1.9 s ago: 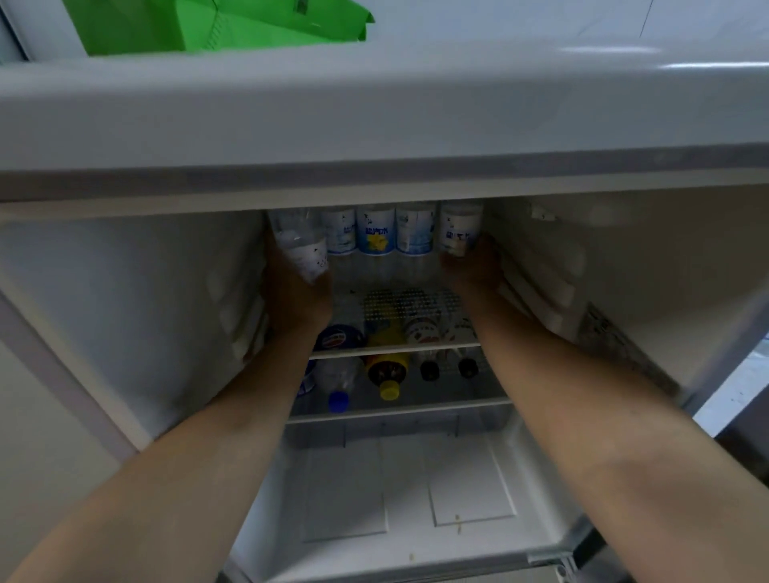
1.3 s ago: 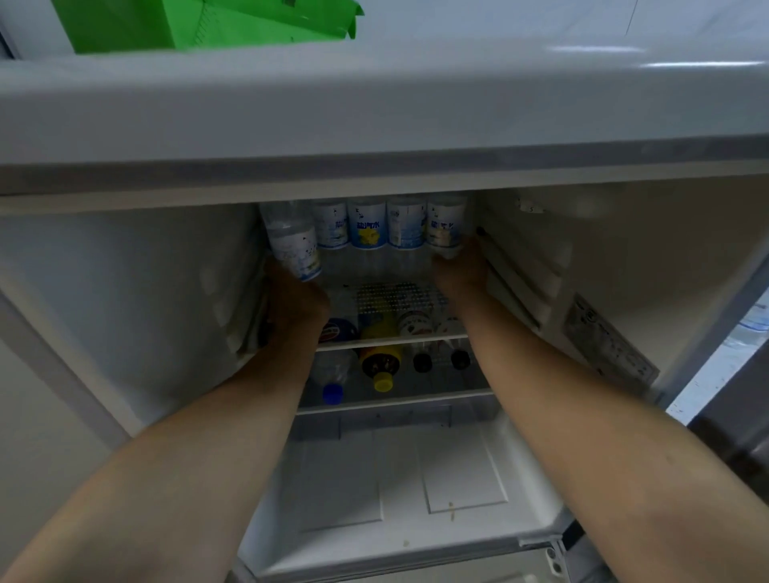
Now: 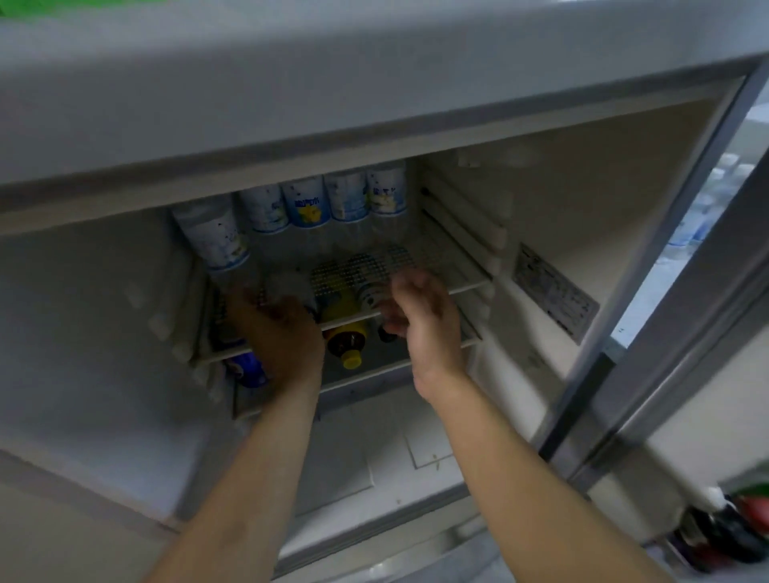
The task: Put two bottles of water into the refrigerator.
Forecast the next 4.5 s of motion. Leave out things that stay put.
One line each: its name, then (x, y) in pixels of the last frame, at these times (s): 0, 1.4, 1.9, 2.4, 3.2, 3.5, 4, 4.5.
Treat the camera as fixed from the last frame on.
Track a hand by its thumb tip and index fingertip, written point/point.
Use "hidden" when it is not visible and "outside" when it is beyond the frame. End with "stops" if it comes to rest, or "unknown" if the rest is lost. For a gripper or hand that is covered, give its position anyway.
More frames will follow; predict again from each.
left hand: (285, 298)/(245, 281) outside outside outside outside outside outside outside
right hand: (392, 280)/(393, 276) outside outside outside outside outside outside outside

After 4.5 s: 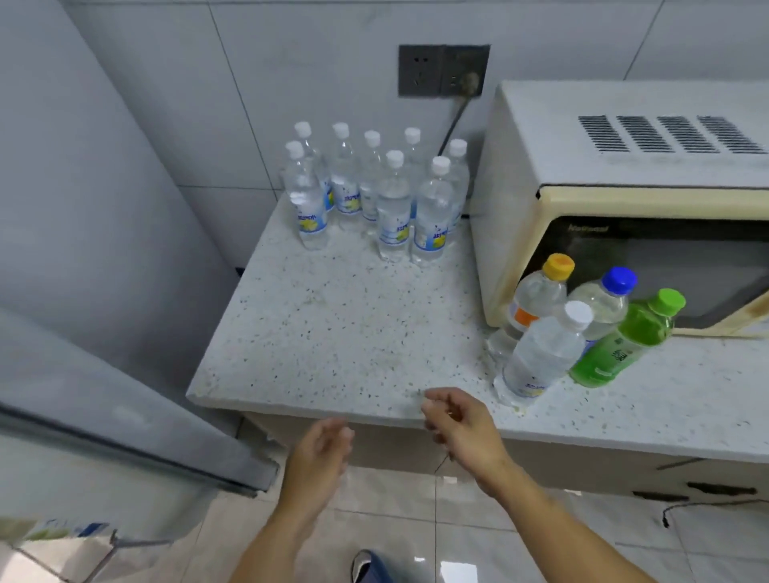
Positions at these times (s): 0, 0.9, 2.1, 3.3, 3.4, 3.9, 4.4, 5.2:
clear water bottle with white cap: (394, 210) (396, 220) (348, 319) (342, 472) (341, 515) outside outside outside
clear water bottle with white cap: (433, 214) (430, 226) (421, 307) (448, 435) (448, 461) (397, 581) outside outside
left hand: (347, 429)/(346, 422) (400, 175)/(399, 137) (364, 275)/(329, 250) (359, 498)/(366, 470) (352, 543)/(382, 516) outside outside unknown
right hand: (424, 406)/(423, 399) (436, 176)/(426, 163) (412, 261)/(422, 239) (464, 439)/(438, 439) (467, 461)/(442, 471) (404, 564)/outside outside outside

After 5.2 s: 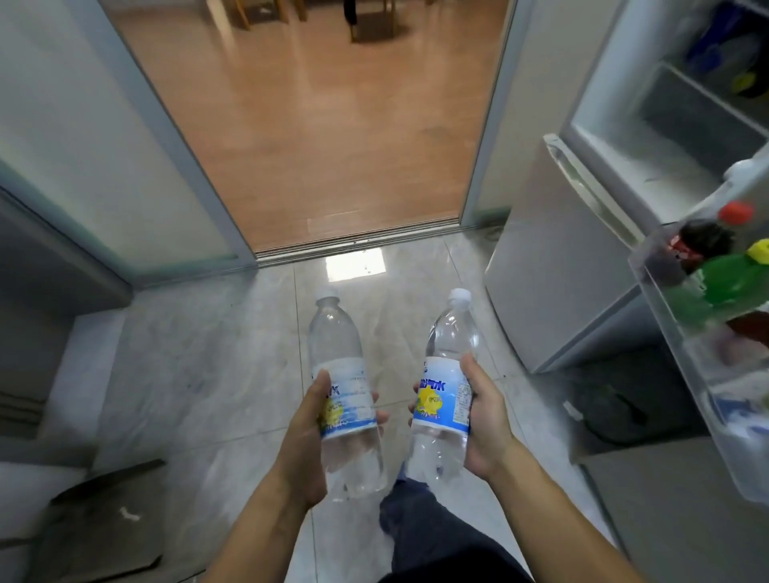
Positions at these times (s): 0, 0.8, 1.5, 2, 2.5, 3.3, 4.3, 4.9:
clear water bottle with white cap: (345, 397) (412, 200) (555, 109) outside outside outside outside outside
clear water bottle with white cap: (445, 389) (487, 202) (610, 104) outside outside outside outside outside
left hand: (331, 375)/(364, 387) (414, 163)/(426, 191) (575, 58)/(577, 76) outside outside outside outside (639, 160)/(651, 152)
right hand: (459, 356)/(419, 380) (501, 178)/(475, 204) (628, 83)/(611, 105) outside outside outside outside (628, 194)/(618, 195)

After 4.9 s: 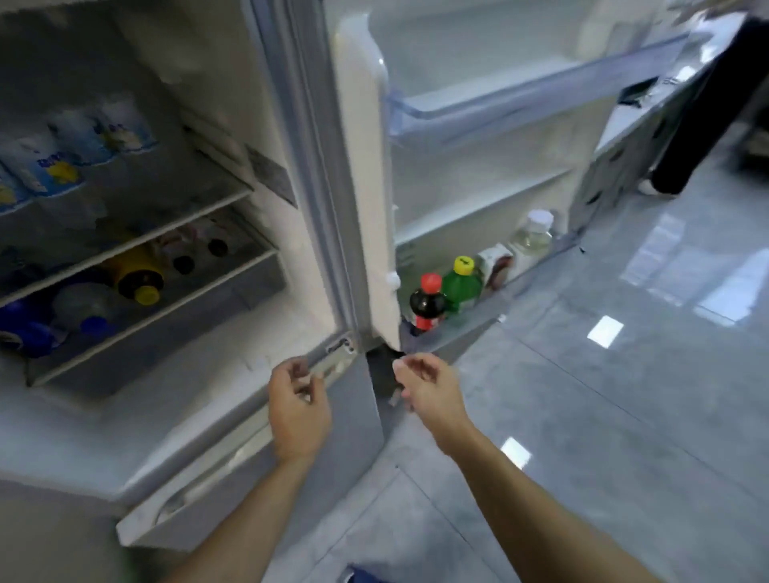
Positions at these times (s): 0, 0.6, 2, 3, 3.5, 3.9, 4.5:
left hand: (314, 370)/(304, 360) (427, 564)/(414, 552) (575, 391)/(566, 392) (567, 275)/(563, 280) (553, 204)/(549, 203) (475, 127)/(468, 125) (388, 104)/(369, 93)
right hand: (396, 367)/(398, 376) outside outside (663, 256)/(671, 258) (571, 184)/(568, 184) (486, 117)/(482, 118) (405, 84)/(391, 71)

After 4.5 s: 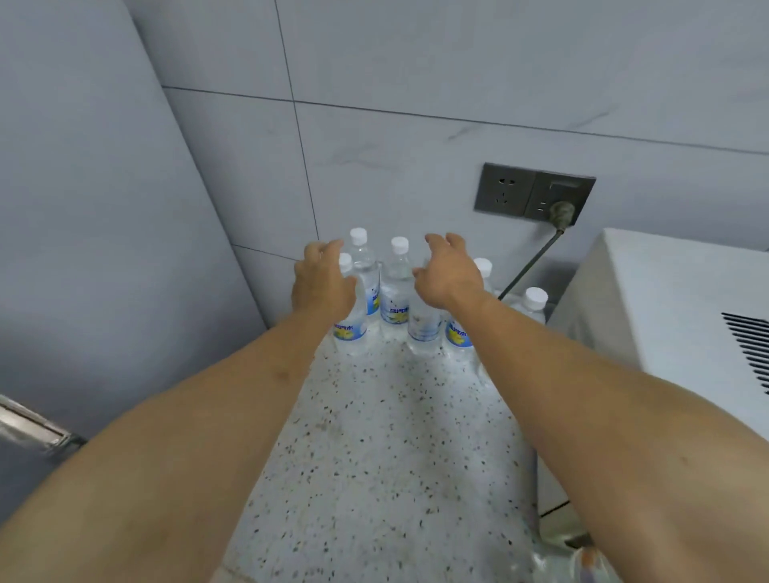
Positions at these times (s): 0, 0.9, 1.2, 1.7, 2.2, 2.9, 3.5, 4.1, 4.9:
clear water bottle with white cap: (350, 313) (341, 402) (336, 469) (339, 471) (320, 512) outside hidden hidden outside
clear water bottle with white cap: (424, 315) (417, 406) (404, 461) (406, 454) (424, 484) outside outside outside outside
left hand: (351, 275)/(336, 243) (350, 429)/(346, 412) (339, 455)/(331, 428) (367, 516)/(326, 449) (348, 566)/(315, 523) outside unknown
right hand: (420, 267)/(432, 234) (415, 442)/(420, 432) (416, 450)/(415, 431) (376, 501)/(409, 444) (391, 545)/(409, 491) outside unknown

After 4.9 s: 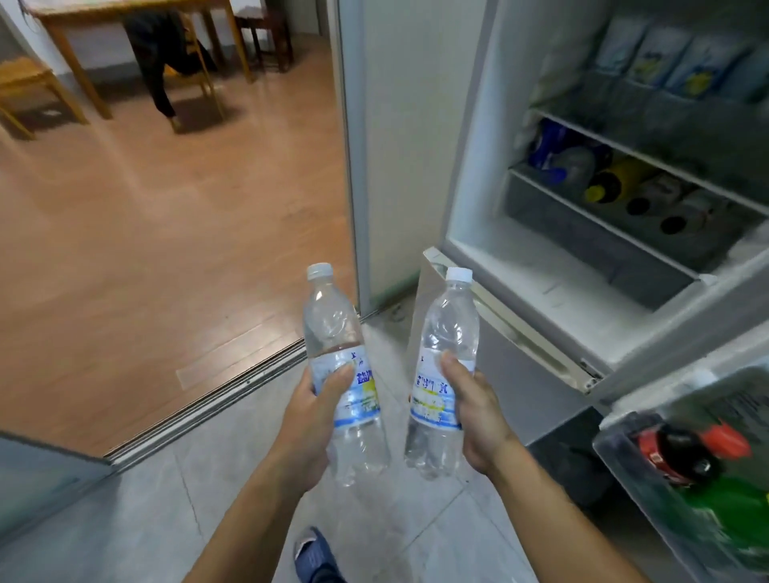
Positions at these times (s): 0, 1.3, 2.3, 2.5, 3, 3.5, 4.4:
clear water bottle with white cap: (344, 377) (596, 49) (602, 52) (602, 50) (602, 53) (604, 46) hidden
clear water bottle with white cap: (442, 376) (731, 96) stops
left hand: (354, 371)/(356, 363) (612, 67)/(600, 44) (606, 70)/(591, 25) (623, 66)/(596, 32) (605, 72)/(584, 35) (606, 82)/(594, 50) (547, 350)/(561, 339)
right hand: (436, 356)/(419, 360) (711, 78)/(760, 77) (689, 104)/(747, 102) (693, 104)/(738, 107) (688, 120)/(743, 113) (704, 124)/(716, 118) (552, 457)/(555, 454)

